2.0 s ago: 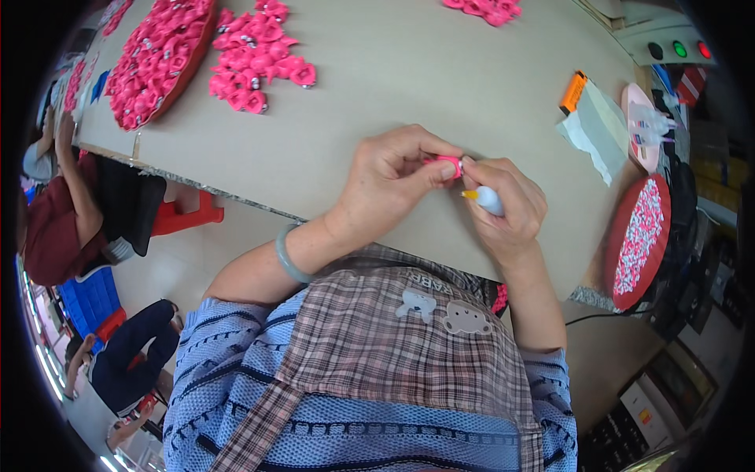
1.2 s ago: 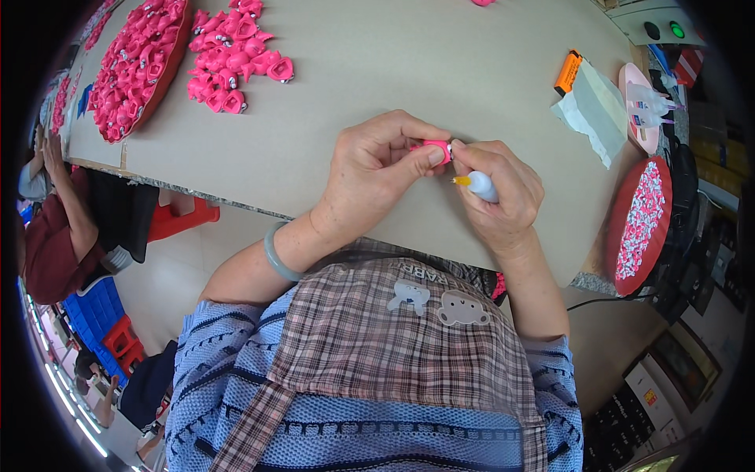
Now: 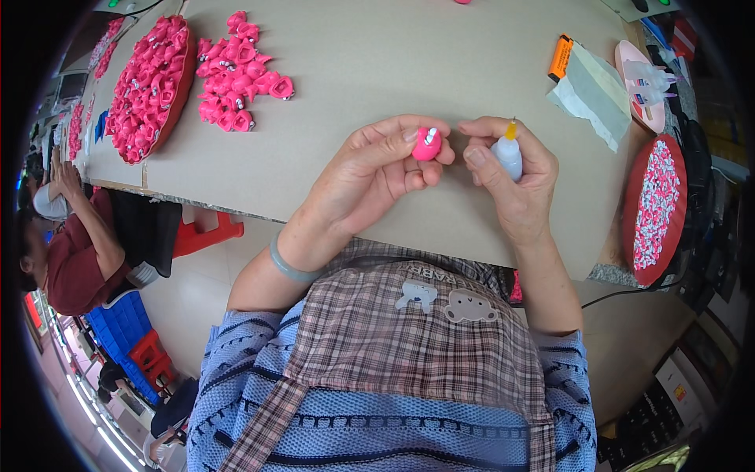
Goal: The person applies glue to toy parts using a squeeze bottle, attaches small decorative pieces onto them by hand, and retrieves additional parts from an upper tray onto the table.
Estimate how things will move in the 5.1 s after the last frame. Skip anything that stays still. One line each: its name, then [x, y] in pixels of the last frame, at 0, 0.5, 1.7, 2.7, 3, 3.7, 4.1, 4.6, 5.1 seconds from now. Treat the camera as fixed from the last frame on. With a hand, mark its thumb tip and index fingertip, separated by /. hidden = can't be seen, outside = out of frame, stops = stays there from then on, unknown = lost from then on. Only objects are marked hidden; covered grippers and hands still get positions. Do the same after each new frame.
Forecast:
glue squeeze bottle with yellow nozzle: [507, 155] [489, 176] [511, 162] [491, 162] [481, 166] [473, 172] [472, 173] [504, 155] [500, 137]
pink plastic toy figure: [427, 144] [442, 144] [406, 141] [371, 131] hidden hidden hidden hidden hidden
pink plastic toy figure: hidden hidden hidden hidden hidden hidden outside [390, 21] [398, 127]
left hand: [411, 129]/[445, 129] [438, 145]/[445, 132] [390, 130]/[421, 111] [361, 107]/[384, 117] [235, 46]/[233, 40] outside [323, 3]/outside [387, 32]/[383, 12] [382, 128]/[409, 108]
right hand: [467, 151]/[466, 129] [464, 153]/[458, 140] [473, 146]/[474, 124] [456, 151]/[456, 134] [449, 156]/[449, 141] [445, 163]/[442, 147] [445, 167]/[442, 150] [468, 157]/[473, 121] [494, 141]/[503, 107]

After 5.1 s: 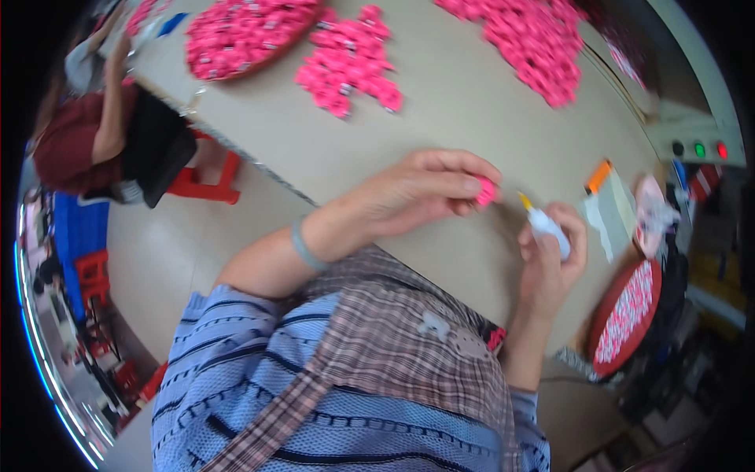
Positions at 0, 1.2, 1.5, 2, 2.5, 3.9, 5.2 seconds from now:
glue squeeze bottle with yellow nozzle: [546, 230] [553, 245] [555, 244] [553, 246] [554, 246] [590, 216] [642, 84]
pink plastic toy figure: [485, 191] [489, 208] [490, 209] [489, 208] [488, 206] [484, 200] [482, 210]
left hand: [476, 187]/[497, 181] [480, 200]/[499, 194] [481, 201]/[498, 196] [481, 201]/[494, 197] [480, 196]/[493, 193] [475, 198]/[488, 184] [475, 209]/[489, 200]
right hand: [541, 232]/[557, 209] [571, 258]/[580, 221] [572, 258]/[579, 223] [566, 262]/[581, 228] [565, 262]/[581, 230] [577, 213]/[599, 202] [626, 73]/[625, 74]

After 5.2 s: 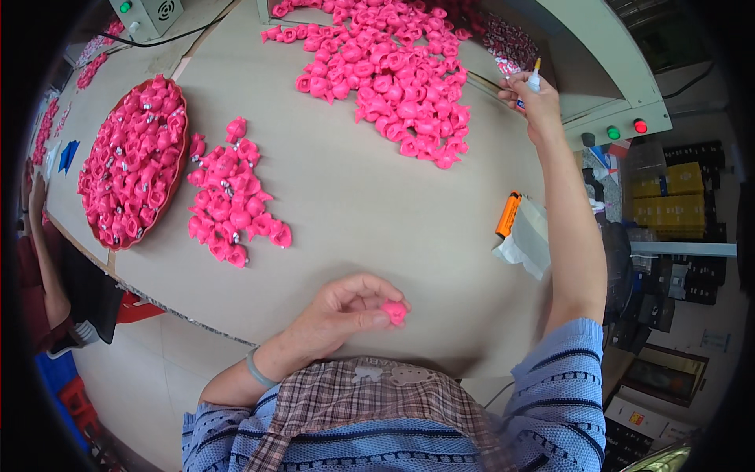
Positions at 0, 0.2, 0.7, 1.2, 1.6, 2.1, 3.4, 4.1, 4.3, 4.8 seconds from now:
glue squeeze bottle with yellow nozzle: [532, 85] [517, 139] [471, 276] [461, 295] [450, 311] [451, 310] [445, 316] [438, 324] stops
pink plastic toy figure: [394, 313] [390, 310] [391, 301] [405, 302] [402, 299] [402, 298] [397, 300] stops
small white toy eye piece: hidden [488, 123] [439, 269] [429, 293] [416, 301] [415, 298] [410, 300] stops
left hand: [387, 316]/[397, 298] [379, 307]/[395, 296] [381, 295]/[400, 288] [402, 302]/[410, 287] [403, 300]/[408, 284] [406, 300]/[406, 286] [401, 300]/[401, 286] stops
right hand: [512, 80]/[512, 80] [497, 121]/[490, 121] [445, 271]/[442, 259] [433, 297]/[429, 281] [420, 302]/[424, 295] [417, 300]/[418, 294] [407, 304]/[418, 298] stops

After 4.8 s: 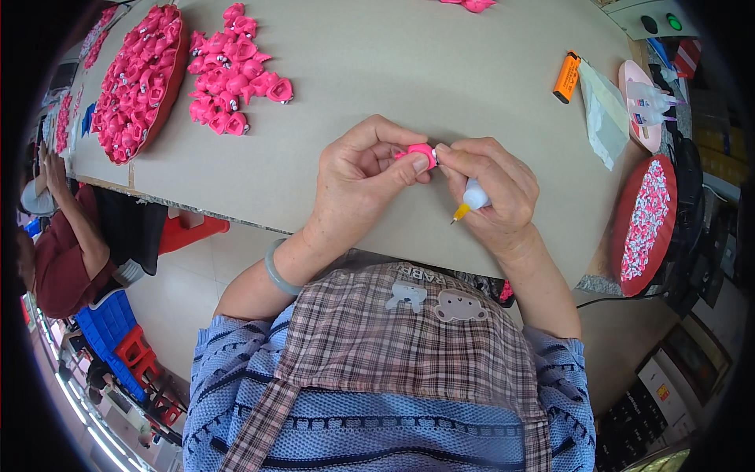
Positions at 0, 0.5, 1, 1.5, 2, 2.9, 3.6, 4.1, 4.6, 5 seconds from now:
glue squeeze bottle with yellow nozzle: [474, 196] [474, 194] [474, 193] [474, 193] [505, 168] [480, 171] [482, 178] [504, 157] [502, 145] [543, 133]
pink plastic toy figure: [422, 154] [422, 154] [422, 155] [422, 152] [410, 139] hidden hidden [303, 40] stops
pink plastic toy figure: hidden hidden hidden hidden hidden hidden outside [374, 73] [403, 135] [427, 137]
small white toy eye piece: [435, 155] [434, 153] [435, 152] [434, 150] [400, 132] hidden hidden hidden hidden hidden
right hand: [445, 162]/[447, 154] [445, 158]/[448, 154] [445, 159]/[448, 151] [447, 158]/[447, 149] [462, 145]/[468, 119] [444, 151]/[443, 135] [446, 157]/[447, 138] [459, 149]/[461, 123] [503, 144]/[502, 106] [539, 136]/[548, 96]

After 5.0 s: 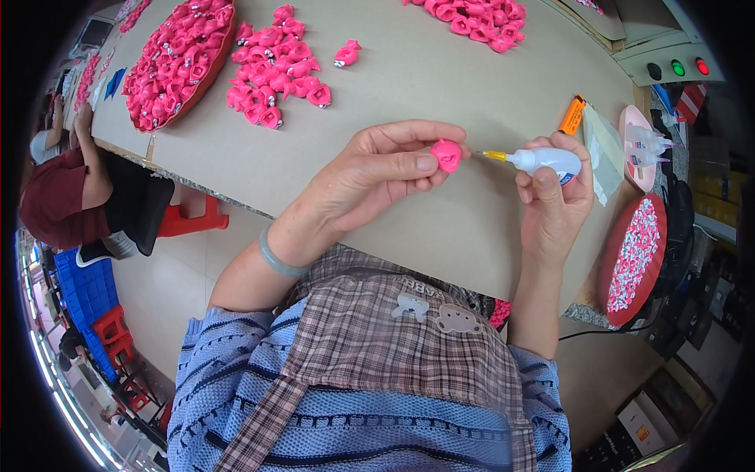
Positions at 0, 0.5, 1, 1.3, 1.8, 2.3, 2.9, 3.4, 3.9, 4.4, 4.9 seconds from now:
glue squeeze bottle with yellow nozzle: [545, 163] [539, 183] [530, 184] [529, 184] [530, 185] [531, 185] [528, 185] [522, 185] [524, 184] [563, 138] [598, 8]
pink plastic toy figure: [446, 156] [450, 160] [449, 162] [449, 161] [447, 159] [445, 158] [441, 153] [441, 154] [440, 153] [434, 153] [431, 169]
left hand: [431, 154]/[455, 138] [434, 155]/[453, 140] [434, 154]/[452, 143] [434, 154]/[452, 143] [433, 154]/[447, 143] [431, 151]/[445, 141] [436, 163]/[442, 140] [439, 163]/[441, 140] [437, 161]/[440, 140] [418, 148]/[437, 138] [419, 170]/[442, 153]
right hand: [541, 165]/[552, 132] [564, 190]/[568, 143] [551, 192]/[560, 144] [548, 189]/[556, 145] [543, 198]/[557, 152] [543, 197]/[558, 153] [535, 193]/[553, 154] [534, 193]/[549, 154] [530, 188]/[546, 152] [569, 144]/[574, 116] [576, 8]/[580, 3]

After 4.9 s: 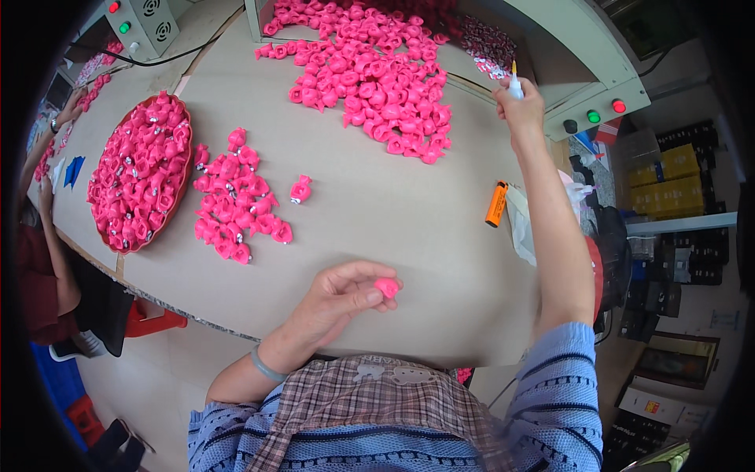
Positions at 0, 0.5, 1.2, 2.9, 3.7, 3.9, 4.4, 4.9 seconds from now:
glue squeeze bottle with yellow nozzle: [516, 87] [486, 63] [466, 135] [437, 301] [429, 310] stops
small white toy eye piece: hidden hidden [439, 143] [407, 288] stops
right hand: [495, 93]/[499, 87] [480, 70]/[487, 66] [443, 141]/[441, 134] [405, 293]/[408, 283] stops

